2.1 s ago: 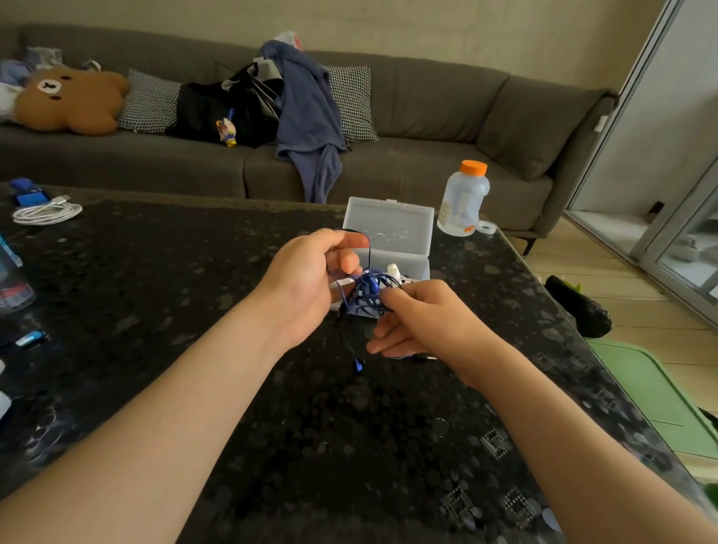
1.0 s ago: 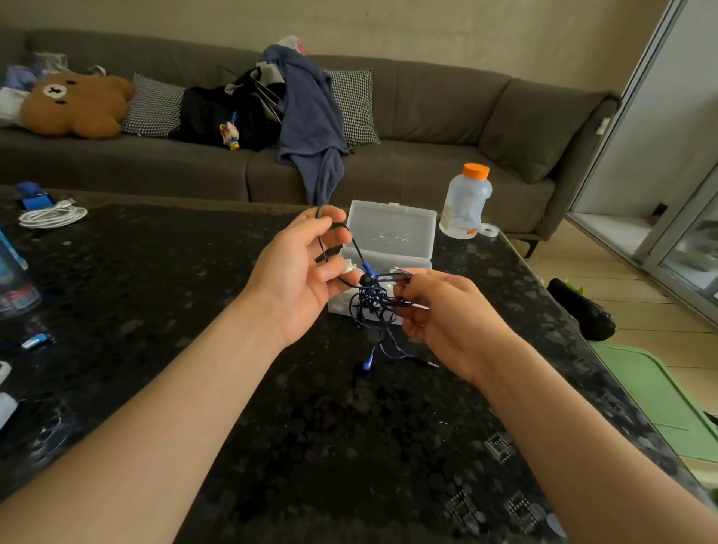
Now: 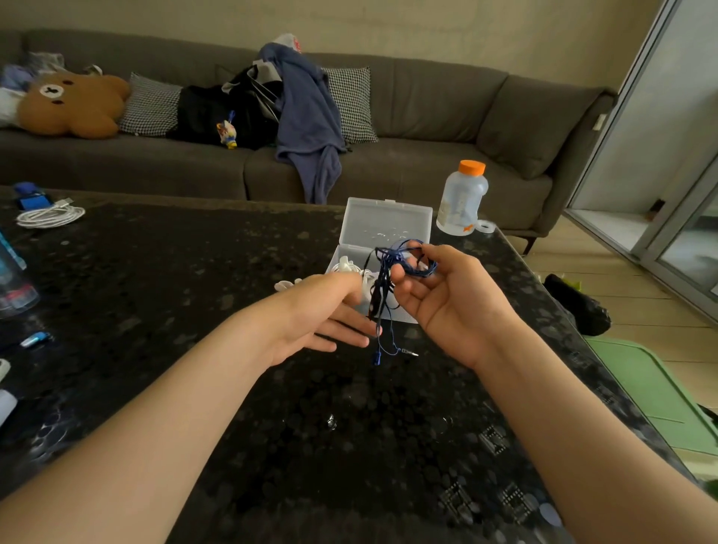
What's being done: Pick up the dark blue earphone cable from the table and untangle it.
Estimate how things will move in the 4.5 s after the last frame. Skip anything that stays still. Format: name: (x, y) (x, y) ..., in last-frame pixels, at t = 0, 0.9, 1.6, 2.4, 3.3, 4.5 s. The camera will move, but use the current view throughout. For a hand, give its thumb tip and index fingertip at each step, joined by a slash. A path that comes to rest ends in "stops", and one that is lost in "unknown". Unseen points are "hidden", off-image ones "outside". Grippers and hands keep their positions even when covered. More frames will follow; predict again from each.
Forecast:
dark blue earphone cable: (388, 269) (402, 263) (399, 267) (389, 270) (375, 272) (379, 276)
left hand: (362, 298)/(370, 310) (366, 282)/(370, 291) (397, 290)/(388, 264) (376, 271)/(382, 259) (351, 268)/(361, 254) (360, 269)/(373, 255)
right hand: (414, 250)/(402, 248) (440, 240)/(423, 240) (417, 258)/(407, 254) (422, 250)/(413, 228) (420, 253)/(417, 237) (398, 270)/(393, 269)

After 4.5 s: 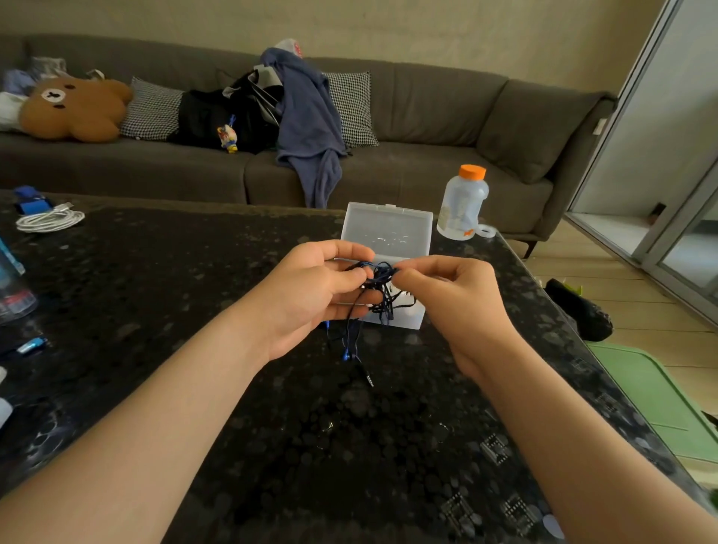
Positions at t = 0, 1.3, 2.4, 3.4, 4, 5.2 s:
dark blue earphone cable: (379, 283) (380, 298) (380, 298) (375, 302) stops
left hand: (359, 275)/(373, 261) (366, 290)/(385, 294) (373, 281)/(392, 274) (368, 267)/(383, 281) (368, 278)/(388, 292) (382, 268)/(374, 287)
right hand: (399, 276)/(394, 275) (431, 261)/(403, 262) (399, 275)/(389, 273) (393, 278)/(384, 282) (431, 253)/(425, 259) (407, 258)/(411, 261)

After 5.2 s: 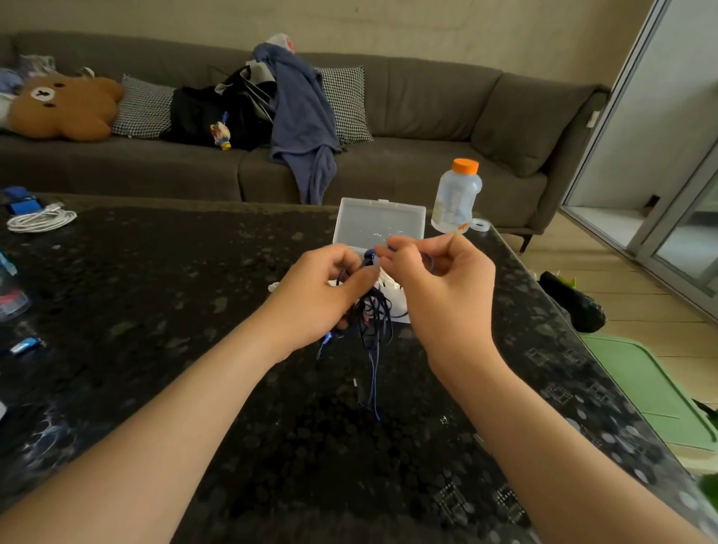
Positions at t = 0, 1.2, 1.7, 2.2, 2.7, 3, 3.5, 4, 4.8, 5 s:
dark blue earphone cable: (370, 298) (357, 280) (365, 286) (357, 311) (353, 320) (337, 326) (355, 313) (353, 319) (357, 306) (354, 316)
left hand: (372, 263)/(365, 281) (336, 281)/(353, 234) (358, 274)/(374, 241) (362, 266)/(363, 274) (354, 302)/(348, 276) (353, 296)/(355, 295) (336, 289)/(351, 305) (366, 294)/(373, 295) (356, 279)/(372, 291) (379, 287)/(383, 285)
right hand: (397, 252)/(401, 255) (387, 304)/(382, 304) (383, 273)/(376, 288) (363, 289)/(366, 275) (403, 244)/(387, 262) (416, 238)/(406, 243) (375, 315)/(373, 315) (380, 305)/(384, 305) (373, 281)/(376, 279) (378, 288)/(375, 281)

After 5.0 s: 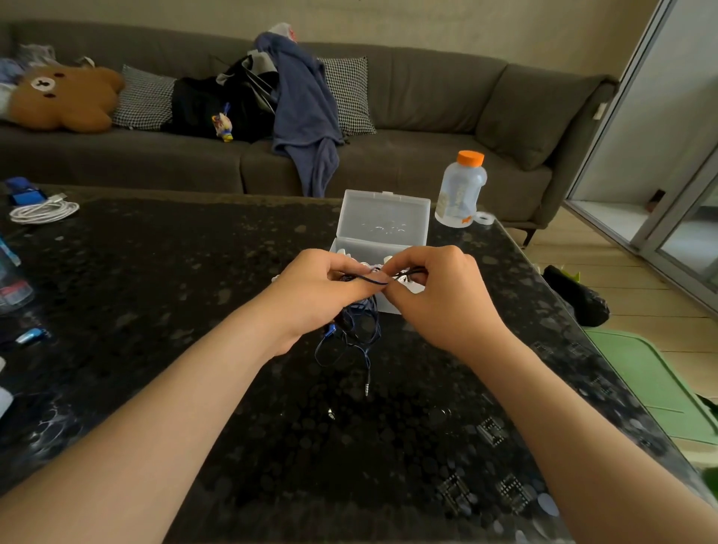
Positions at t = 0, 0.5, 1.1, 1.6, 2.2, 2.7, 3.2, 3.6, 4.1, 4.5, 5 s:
dark blue earphone cable: (359, 308) (364, 302) (364, 332) (370, 313) (379, 292) (369, 294) (374, 286) (367, 279) (359, 261) (362, 305) (352, 302)
left hand: (385, 279)/(388, 277) (369, 270)/(379, 275) (371, 292)/(388, 297) (357, 285)/(378, 268) (356, 284)/(372, 252) (359, 278)/(365, 256) (370, 280)/(384, 259) (349, 268)/(351, 257) (337, 246)/(323, 256) (349, 298)/(322, 292) (345, 260)/(346, 262)
right hand: (383, 280)/(380, 273) (392, 272)/(386, 278) (435, 269)/(428, 261) (370, 274)/(381, 287) (431, 246)/(438, 240) (371, 294)/(376, 295) (396, 257)/(386, 276) (429, 224)/(420, 224) (440, 243)/(432, 211) (459, 262)/(425, 256) (397, 315)/(388, 303)

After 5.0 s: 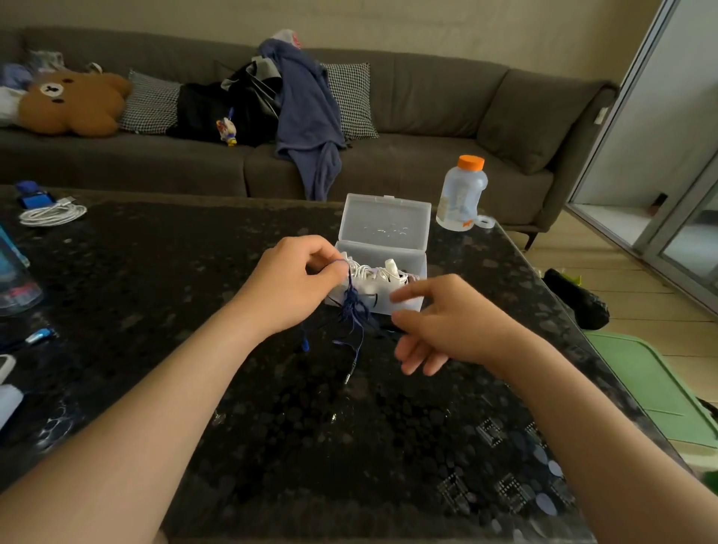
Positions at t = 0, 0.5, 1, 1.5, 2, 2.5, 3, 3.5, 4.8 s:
dark blue earphone cable: (353, 304) (359, 295) (379, 274) (374, 285) (376, 285) (372, 295) (373, 287) (381, 281) (386, 279)
left hand: (346, 263)/(348, 265) (322, 236)/(324, 251) (333, 275)/(334, 234) (358, 265)/(365, 267) (360, 271)/(367, 269) (359, 272)/(368, 284) (358, 259)/(364, 255) (372, 283)/(375, 269) (368, 261)/(380, 243)
right hand: (397, 317)/(389, 305) (374, 300)/(384, 314) (401, 278)/(382, 288) (394, 277)/(380, 294) (396, 273)/(396, 257) (390, 284)/(382, 274) (392, 275)/(383, 270) (393, 266)/(381, 278) (399, 258)/(383, 280)

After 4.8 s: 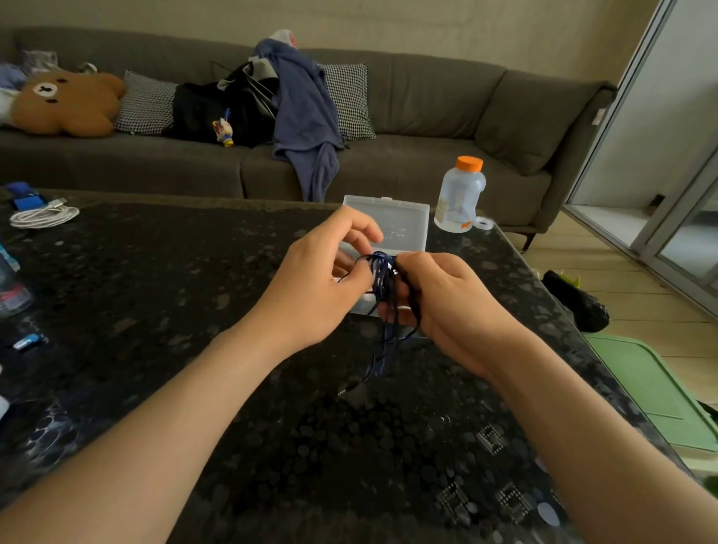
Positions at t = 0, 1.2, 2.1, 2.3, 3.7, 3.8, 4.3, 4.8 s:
dark blue earphone cable: (385, 283) (384, 294) (377, 298) (380, 292) (367, 279) (364, 271) (346, 305) (380, 313)
left hand: (366, 264)/(378, 245) (378, 260)/(395, 264) (396, 271)/(356, 239) (388, 327)/(357, 259) (320, 240)/(347, 247) (308, 231)/(329, 227) (317, 234)/(339, 221) (325, 280)/(353, 228)
right hand: (398, 260)/(382, 284) (400, 263)/(389, 287) (406, 261)/(396, 274) (424, 248)/(408, 259) (404, 276)/(396, 255) (411, 288)/(390, 266) (363, 314)/(376, 336) (367, 292)/(405, 287)

